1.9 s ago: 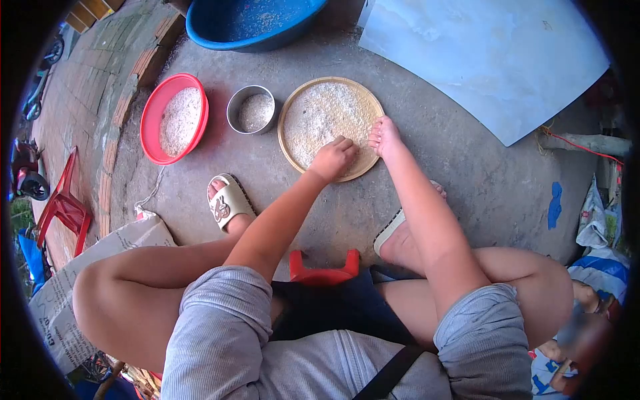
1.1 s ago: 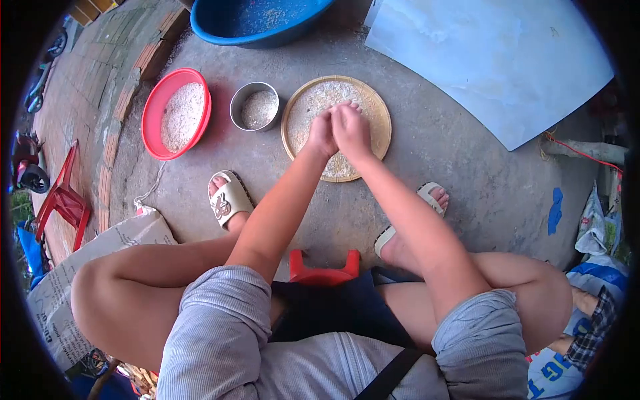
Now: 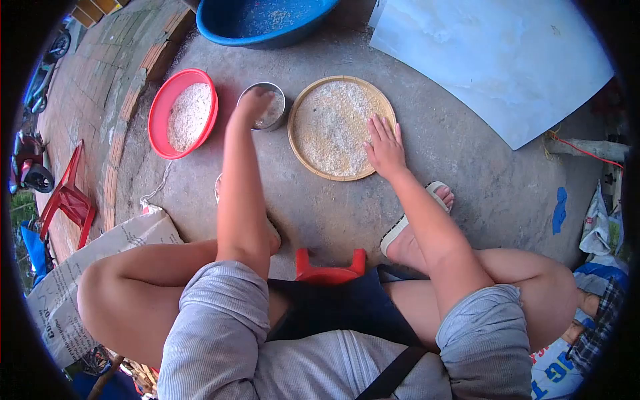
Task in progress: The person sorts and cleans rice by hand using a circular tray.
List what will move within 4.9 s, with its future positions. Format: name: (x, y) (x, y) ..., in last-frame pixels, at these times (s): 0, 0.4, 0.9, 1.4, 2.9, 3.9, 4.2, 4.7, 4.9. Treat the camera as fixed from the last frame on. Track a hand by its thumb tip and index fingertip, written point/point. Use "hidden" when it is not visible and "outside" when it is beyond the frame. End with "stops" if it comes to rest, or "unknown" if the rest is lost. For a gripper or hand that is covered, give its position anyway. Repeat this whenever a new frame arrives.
left hand: (270, 91)/(266, 90) (354, 130)/(353, 106) (354, 153)/(361, 145) (380, 134)/(385, 116) (371, 163)/(378, 155) (338, 145)/(340, 138) (363, 147)/(362, 146) (362, 124)/(362, 111) (354, 144)/(358, 129)

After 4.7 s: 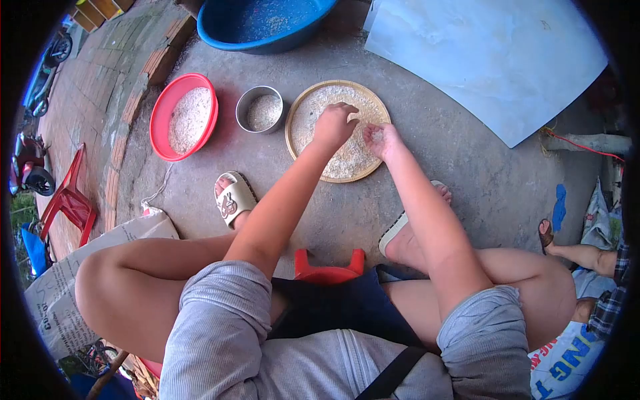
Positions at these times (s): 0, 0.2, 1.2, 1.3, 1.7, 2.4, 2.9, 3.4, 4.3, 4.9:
left hand: (358, 124)/(358, 112) (350, 144)/(354, 130) (325, 110)/(340, 108) (321, 110)/(331, 110) (312, 117)/(320, 118) (323, 119)/(333, 121) (318, 116)/(331, 115) (307, 108)/(319, 109) (311, 111)/(321, 113) (311, 111)/(317, 115)
right hand: (379, 124)/(369, 125) (381, 128)/(370, 130) (333, 129)/(326, 119) (333, 137)/(322, 125) (368, 123)/(362, 111) (366, 111)/(363, 102) (346, 118)/(345, 115) (317, 118)/(312, 117) (354, 115)/(352, 111) (333, 110)/(332, 102)

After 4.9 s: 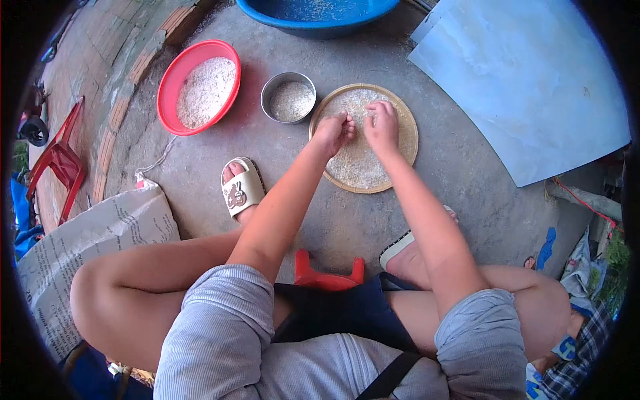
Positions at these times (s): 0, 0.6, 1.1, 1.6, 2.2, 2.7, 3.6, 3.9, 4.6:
left hand: (344, 112)/(349, 118) (360, 123)/(369, 121) (351, 121)/(356, 120) (354, 124)/(359, 122) (352, 120)/(354, 121) (369, 138)/(370, 136) (357, 122)/(361, 106) (350, 133)/(353, 124) (361, 118)/(363, 103)
right hand: (369, 117)/(370, 109) (379, 119)/(376, 97) (381, 124)/(379, 118) (375, 115)/(375, 112) (361, 112)/(358, 112) (367, 122)/(357, 124) (386, 128)/(374, 127) (385, 127)/(373, 127) (384, 129)/(377, 131)

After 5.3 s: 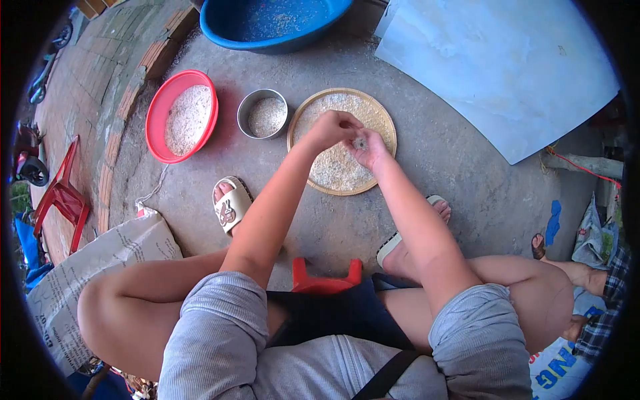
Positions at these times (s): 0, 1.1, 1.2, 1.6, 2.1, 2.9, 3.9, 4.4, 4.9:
round woven bamboo tray: (342, 141) (342, 141) (342, 141) (342, 141) (342, 141) (342, 140) (368, 145) (344, 139) (341, 139)
left hand: (355, 132)/(358, 124) outside unknown
right hand: (361, 128)/(350, 128) (312, 92)/(311, 102) (304, 84)/(304, 93) (290, 57)/(285, 69) (256, 96)/(265, 99) (392, 126)/(398, 121) (423, 133)/(424, 136) (395, 127)/(398, 130) (392, 134)/(396, 133)

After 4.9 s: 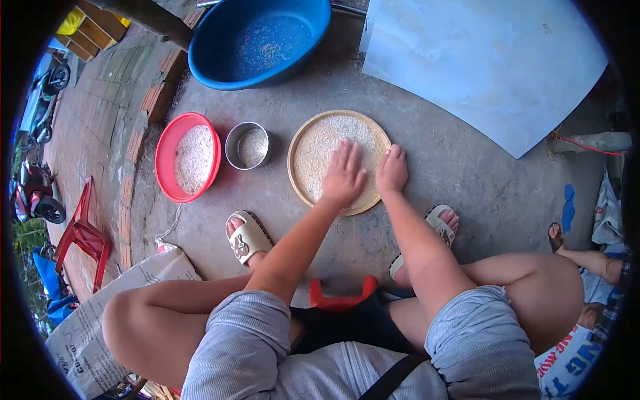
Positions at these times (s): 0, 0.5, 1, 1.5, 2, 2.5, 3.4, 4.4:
left hand: (361, 168)/(352, 144) (370, 174)/(364, 173) (318, 104)/(322, 123) (235, 107)/(258, 129) (265, 134)/(281, 124) (295, 136)/(308, 126) (231, 138)/(237, 133) (343, 154)/(346, 150)
right hand: (389, 151)/(393, 149) (390, 150)/(393, 148) (332, 129)/(330, 127) (295, 134)/(276, 145) (319, 117)/(295, 120) (295, 144)/(288, 137) (351, 160)/(352, 143) (356, 138)/(343, 146)

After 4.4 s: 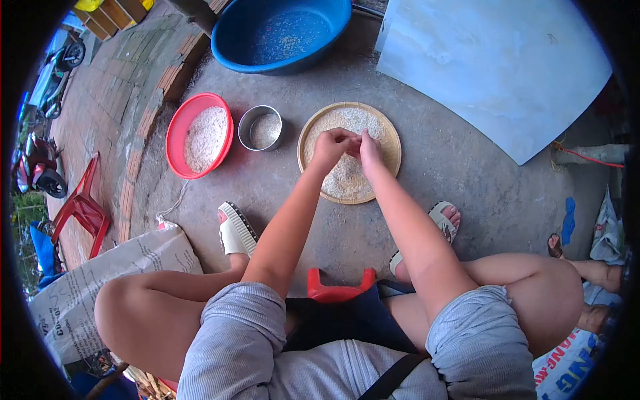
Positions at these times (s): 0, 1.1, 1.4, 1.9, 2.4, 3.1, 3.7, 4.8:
left hand: (353, 142)/(356, 138) (366, 151)/(370, 146) (357, 140)/(357, 136) (362, 157)/(363, 151) (349, 150)/(353, 146) (356, 197)/(359, 190) (363, 150)/(368, 144) (335, 206)/(342, 201)
right hand: (367, 129)/(354, 136) (388, 140)/(374, 148) (386, 138)/(370, 146) (389, 128)/(386, 134) (382, 136)/(373, 143) (375, 136)/(374, 142) (369, 135)/(359, 139) (376, 139)/(362, 140)

